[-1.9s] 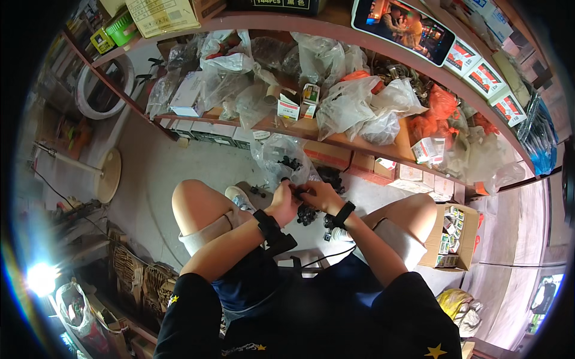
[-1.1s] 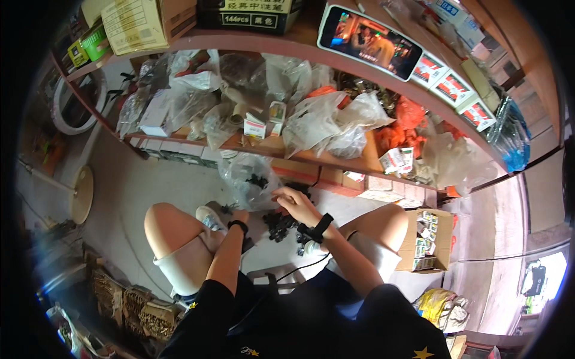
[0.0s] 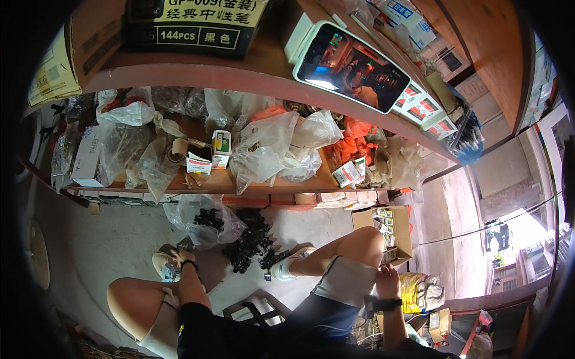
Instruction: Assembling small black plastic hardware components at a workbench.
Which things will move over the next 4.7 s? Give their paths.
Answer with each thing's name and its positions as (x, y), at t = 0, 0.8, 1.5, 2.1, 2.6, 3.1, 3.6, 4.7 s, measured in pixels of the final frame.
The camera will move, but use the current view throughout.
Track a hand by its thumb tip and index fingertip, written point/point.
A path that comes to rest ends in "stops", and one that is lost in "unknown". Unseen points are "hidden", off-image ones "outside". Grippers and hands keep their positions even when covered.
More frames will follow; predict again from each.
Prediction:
few small black plastic parts: (183, 245) (186, 246) (183, 243) (183, 244) (173, 237) (158, 224) (189, 224) hidden
left hand: (186, 253)/(180, 246) (187, 251)/(183, 248) (185, 251)/(177, 243) (181, 248)/(178, 246) (178, 246)/(177, 248) (150, 217)/(156, 215) (184, 207)/(190, 204) (210, 184)/(226, 185)
right hand: (391, 265)/(388, 262) (387, 263)/(385, 259) (388, 263)/(384, 259) (387, 264)/(383, 261) (386, 260)/(382, 257) (382, 252)/(377, 248) (386, 263)/(379, 257) (232, 258)/(247, 238)

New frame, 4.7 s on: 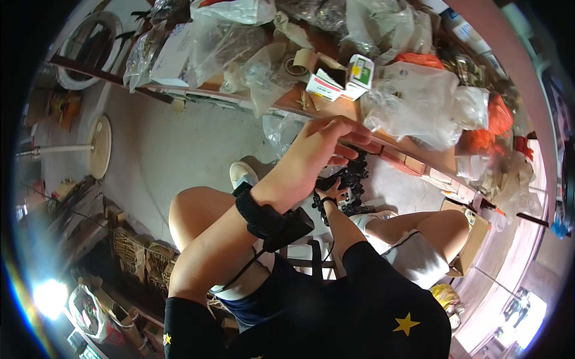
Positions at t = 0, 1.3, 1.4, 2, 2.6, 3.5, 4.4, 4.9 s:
bunch of black plastic parts: hidden hidden hidden hidden hidden (364, 166) (359, 191) (383, 184)
left hand: (344, 121)/(363, 129) (344, 129)/(362, 137) (344, 129)/(362, 138) (347, 133)/(363, 141) (338, 126)/(354, 136) (330, 124)/(338, 129) (356, 166)/(373, 173) (382, 159)/(400, 170)
right hand: (315, 189)/(339, 175) (333, 185)/(343, 172) (333, 185)/(343, 172) (333, 183)/(341, 172) (332, 187)/(339, 175) (361, 164)/(365, 158) (371, 198)/(360, 187) (394, 187)/(385, 171)

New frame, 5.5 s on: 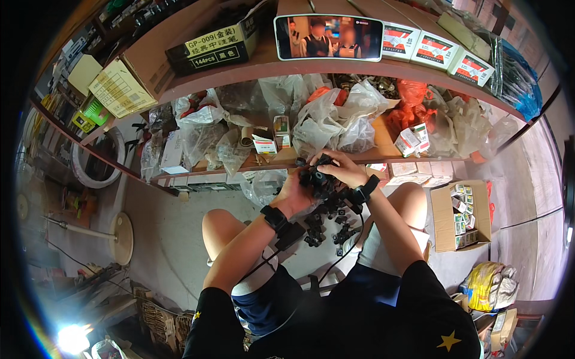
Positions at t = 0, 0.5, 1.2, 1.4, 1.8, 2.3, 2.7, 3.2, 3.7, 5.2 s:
bunch of black plastic parts: (317, 180) (316, 179) (315, 179) (315, 179) (308, 181) (264, 181) (251, 179) (237, 174) (286, 194) (295, 184)
black plastic stemmed part: hidden hidden (322, 155) (325, 151) (327, 146) (321, 155) (309, 176) hidden hidden hidden
left hand: (306, 163)/(323, 164) (302, 162)/(322, 160) (299, 161)/(320, 159) (298, 162)/(319, 161) (290, 164)/(311, 163) (249, 166)/(268, 160) (239, 167)/(254, 159) (224, 164)/(237, 155) (275, 176)/(290, 174) (280, 170)/(293, 169)
right hand: (319, 167)/(315, 163) (319, 158)/(313, 155) (320, 153)/(311, 159) (329, 146)/(317, 149) (337, 139)/(329, 142) (331, 150)/(327, 152) (317, 170)/(316, 168) (290, 182)/(288, 173) (299, 181)/(299, 168) (309, 165)/(319, 159)

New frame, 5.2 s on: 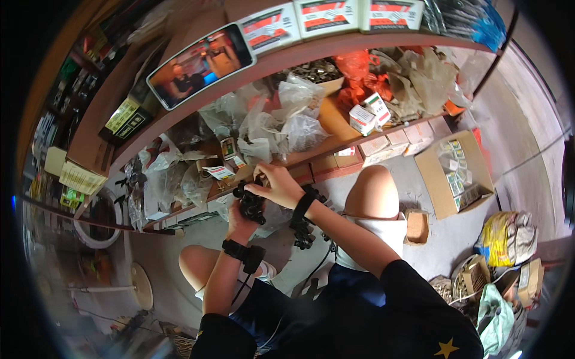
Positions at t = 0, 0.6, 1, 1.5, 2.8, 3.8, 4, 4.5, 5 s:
bunch of black plastic parts: (251, 203) (216, 208) (204, 215) (237, 216) (246, 218) (234, 218) (236, 217) (225, 216) (228, 216)
black plastic stemmed part: hidden hidden hidden hidden hidden hidden (250, 221) (250, 195) hidden
left hand: (239, 191)/(251, 186) (200, 202)/(208, 193) (189, 209)/(196, 202) (222, 206)/(232, 200) (234, 207)/(246, 202) (221, 208)/(232, 199) (221, 208)/(232, 201) (211, 208)/(217, 199) unknown
right hand: (250, 185)/(261, 175) (266, 186)/(275, 182) (256, 181)/(253, 185) (249, 207)/(249, 196) (249, 207)/(260, 203) (248, 216)/(249, 214) (247, 224)/(250, 217) (255, 206)/(256, 205) (252, 200)/(252, 203)

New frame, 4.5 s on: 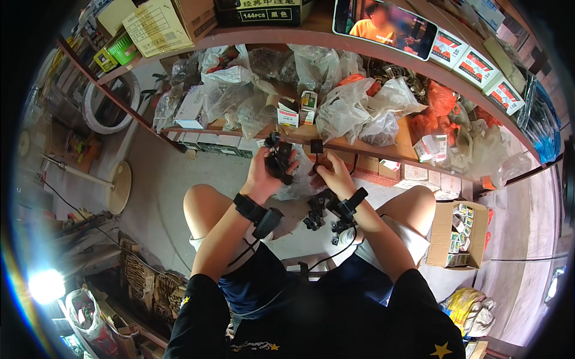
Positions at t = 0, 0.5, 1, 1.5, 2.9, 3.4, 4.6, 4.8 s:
bunch of black plastic parts: (279, 159) (281, 161) (284, 162) (289, 164) (266, 148) (257, 145) (290, 161) (283, 157)
right hand: (316, 165)/(316, 165) (311, 159)/(304, 161) (303, 170)/(303, 172) (302, 175)/(305, 180) (310, 169)/(314, 182) (311, 156)/(300, 153) (306, 167)/(309, 169) (312, 164)/(312, 166)

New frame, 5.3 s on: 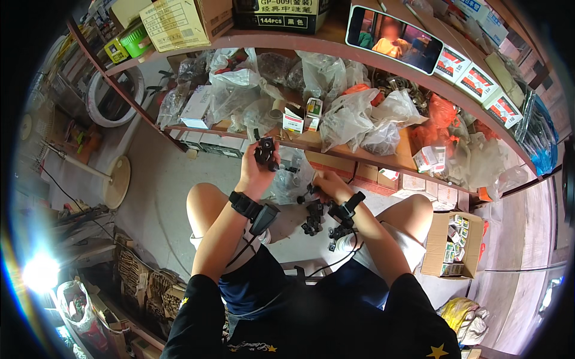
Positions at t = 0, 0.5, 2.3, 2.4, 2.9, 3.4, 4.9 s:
bunch of black plastic parts: (267, 153) (272, 160) (291, 169) (298, 176) (276, 166) (295, 176) hidden
left hand: (258, 140)/(267, 135) (266, 146)/(276, 143) (287, 158)/(294, 157) (298, 166)/(308, 166) (275, 154)/(279, 153) (295, 166)/(303, 164) (292, 190)/(289, 192)
right hand: (315, 176)/(315, 180) (307, 173)/(305, 169) (308, 174)/(305, 169) (314, 168)/(312, 162) (319, 172)/(316, 175) (315, 166)/(316, 150) (346, 153)/(332, 148)

